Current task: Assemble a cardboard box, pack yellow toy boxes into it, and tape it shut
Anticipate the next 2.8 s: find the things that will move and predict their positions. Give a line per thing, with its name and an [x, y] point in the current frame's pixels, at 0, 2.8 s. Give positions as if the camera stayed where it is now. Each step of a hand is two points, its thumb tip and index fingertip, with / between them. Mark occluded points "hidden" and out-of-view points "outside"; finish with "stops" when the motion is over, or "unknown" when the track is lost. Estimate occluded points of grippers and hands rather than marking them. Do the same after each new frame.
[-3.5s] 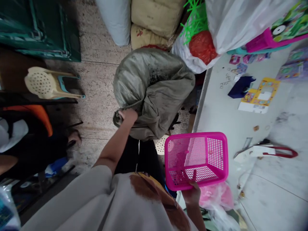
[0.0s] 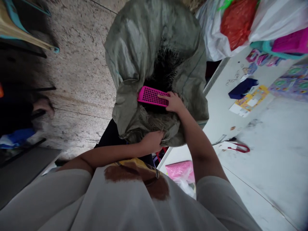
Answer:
pink plastic basket: [154, 97] [155, 90]
left hand: [157, 143]/[163, 137] [114, 96]/[116, 97]
right hand: [166, 106]/[160, 94] [147, 108]/[149, 107]

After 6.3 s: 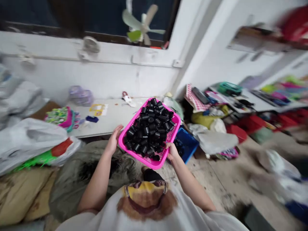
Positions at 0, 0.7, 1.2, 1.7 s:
pink plastic basket: [150, 134] [232, 186] [288, 207] [305, 198]
pile of black plastic parts: [150, 130] [234, 185] [290, 206] [306, 196]
left hand: [117, 128]/[121, 125] [276, 172]/[273, 169] outside outside
right hand: [164, 148]/[165, 144] [253, 224]/[255, 224] outside outside

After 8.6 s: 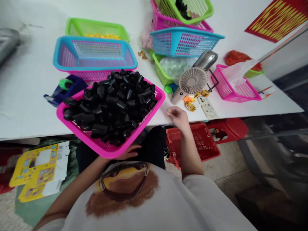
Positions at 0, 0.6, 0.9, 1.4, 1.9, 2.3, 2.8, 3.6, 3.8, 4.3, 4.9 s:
small clear plastic bag: [167, 111] [210, 153] [187, 169] [181, 155] [181, 142] [179, 144] [175, 137] [179, 138] [180, 139] [180, 136] [178, 134]
left hand: [143, 157]/[145, 149] [207, 145]/[202, 150] [209, 158]/[203, 159] [189, 138]/[189, 143] [180, 129]/[184, 131] [181, 138]/[181, 129] [176, 131]/[173, 121] [178, 137]/[174, 125] [179, 140]/[175, 125] [179, 142]/[177, 126] [178, 139]/[168, 117]
right hand: [165, 113]/[167, 111] [229, 160]/[209, 145] [212, 167]/[205, 153] [194, 148]/[190, 147] [191, 142]/[178, 144] [182, 139]/[181, 131] [184, 140]/[177, 139] [182, 140]/[177, 139] [184, 139]/[179, 133] [182, 141]/[182, 130] [174, 140]/[174, 133]

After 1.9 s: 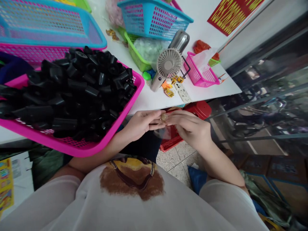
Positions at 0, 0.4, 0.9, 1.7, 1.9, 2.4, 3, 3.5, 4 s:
small clear plastic bag: [165, 124] [164, 127] [159, 121] [162, 121] [164, 122] [163, 119] [161, 118] [163, 119] [160, 122]
left hand: [163, 111]/[166, 114] [165, 120]/[163, 113] [159, 114]/[155, 106] [162, 120]/[156, 110] [163, 122]/[158, 109] [163, 125]/[159, 110] [162, 122]/[150, 101] [163, 119]/[152, 107] [164, 121]/[154, 110]
right hand: [174, 122]/[163, 126] [165, 121]/[163, 114] [168, 122]/[160, 122] [165, 122]/[161, 122] [167, 121]/[162, 116] [166, 123]/[164, 113] [158, 124]/[157, 118] [160, 132]/[171, 122] [158, 129]/[161, 125]

